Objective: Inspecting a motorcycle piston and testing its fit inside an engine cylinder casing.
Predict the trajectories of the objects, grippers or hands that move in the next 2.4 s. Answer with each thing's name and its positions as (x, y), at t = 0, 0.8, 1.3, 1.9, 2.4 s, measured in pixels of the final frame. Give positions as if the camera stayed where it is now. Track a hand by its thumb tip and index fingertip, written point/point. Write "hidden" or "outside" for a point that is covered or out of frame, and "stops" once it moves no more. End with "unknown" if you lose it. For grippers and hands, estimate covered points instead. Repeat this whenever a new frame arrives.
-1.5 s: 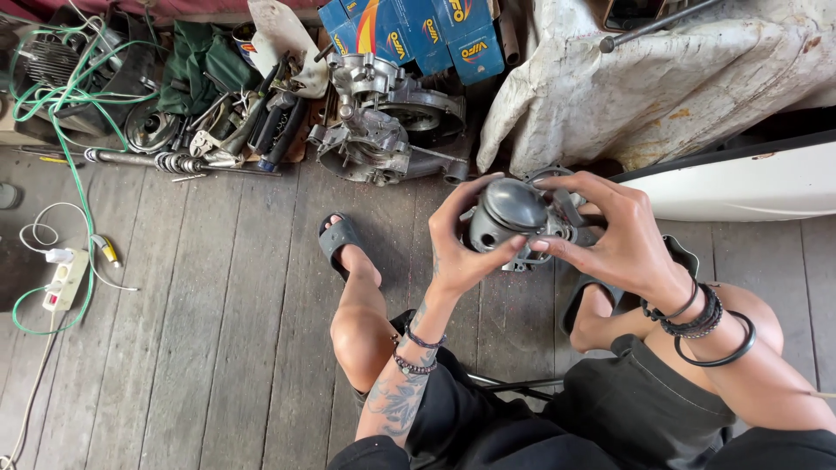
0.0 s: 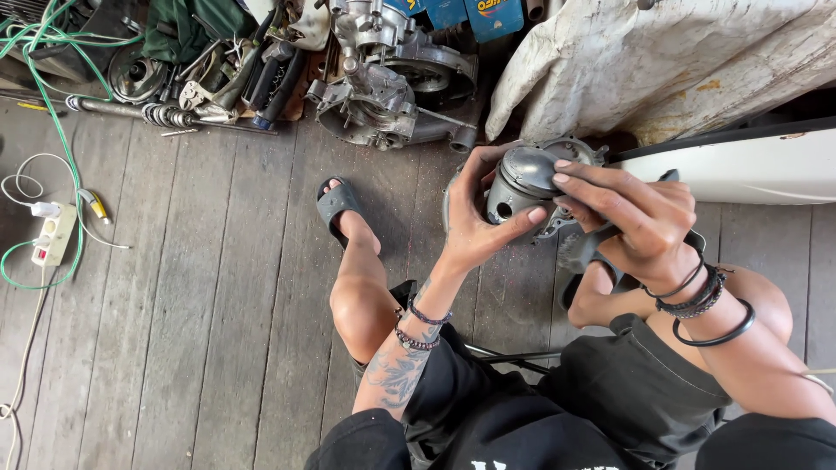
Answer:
silver metal piston: (521, 188) (527, 198) (436, 168) (476, 181) (507, 189)
dark-handled pliers: (604, 225) (602, 203) (584, 140) hidden hidden
left hand: (542, 215)/(518, 153) (519, 219)/(531, 163) (387, 153)/(449, 121) (469, 152)/(474, 165) (523, 220)/(506, 157)
right hand: (569, 193)/(562, 179) (539, 201)/(551, 173) (564, 150)/(580, 115) (556, 190)/(558, 182) (518, 130)/(517, 138)

